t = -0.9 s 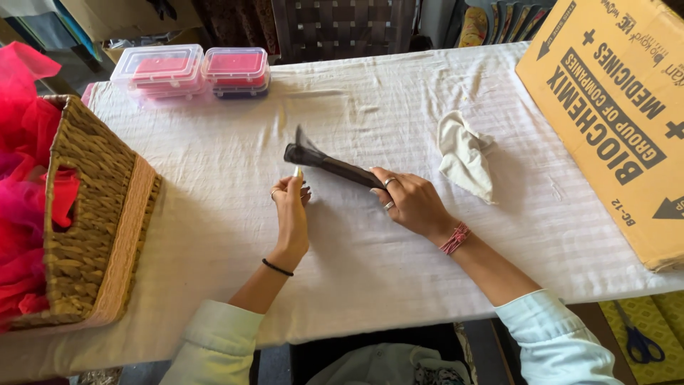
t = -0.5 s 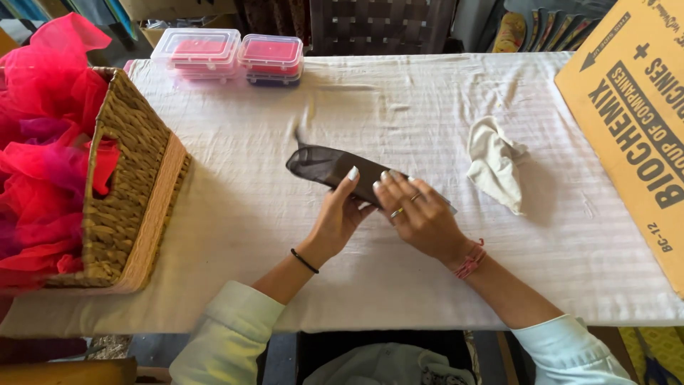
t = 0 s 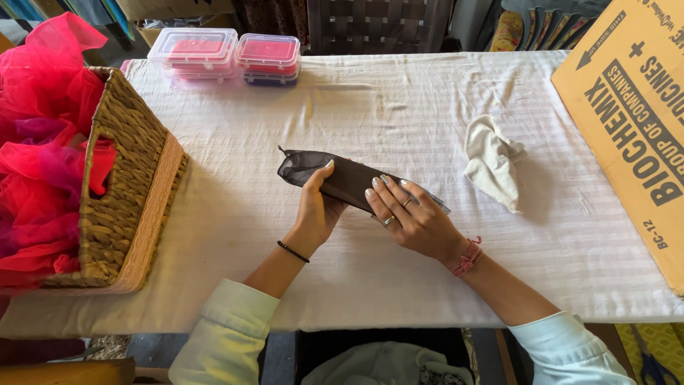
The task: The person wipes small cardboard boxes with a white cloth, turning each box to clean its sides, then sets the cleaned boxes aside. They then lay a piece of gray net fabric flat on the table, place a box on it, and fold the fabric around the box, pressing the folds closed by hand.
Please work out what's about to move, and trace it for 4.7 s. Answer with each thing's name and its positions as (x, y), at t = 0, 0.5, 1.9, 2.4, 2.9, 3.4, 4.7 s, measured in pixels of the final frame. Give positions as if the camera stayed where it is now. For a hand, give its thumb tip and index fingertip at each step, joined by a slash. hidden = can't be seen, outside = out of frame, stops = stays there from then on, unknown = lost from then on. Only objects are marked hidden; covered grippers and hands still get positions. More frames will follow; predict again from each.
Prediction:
box wrapped in dark gray net fabric: (357, 183) (351, 189) (367, 201) (370, 201) (370, 202) (370, 203) (382, 203)
left hand: (328, 164)/(342, 167) (297, 154)/(311, 149) (341, 182)/(342, 174) (351, 195)/(352, 185) (347, 203)/(356, 174) (351, 195)/(356, 184) (358, 205)/(363, 192)
right hand: (384, 208)/(371, 188) (379, 210)/(370, 191) (381, 220)/(366, 202) (381, 219)/(371, 203) (379, 220)/(370, 204) (381, 229)/(371, 206) (409, 233)/(400, 208)

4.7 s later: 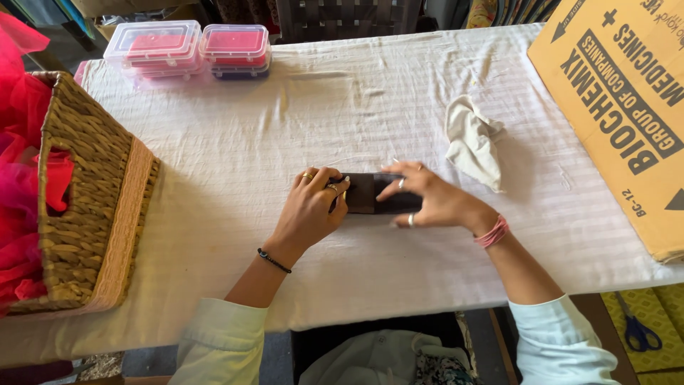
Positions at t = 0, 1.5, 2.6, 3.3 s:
box wrapped in dark gray net fabric: (367, 194) (345, 197) (333, 197) (343, 196)
left hand: (341, 198)/(347, 184) (330, 194)/(331, 164) (317, 182)/(317, 167) (326, 191)/(329, 177)
right hand: (396, 222)/(385, 197) (347, 184)/(350, 170) (341, 194)/(337, 182) (348, 179)/(351, 175)

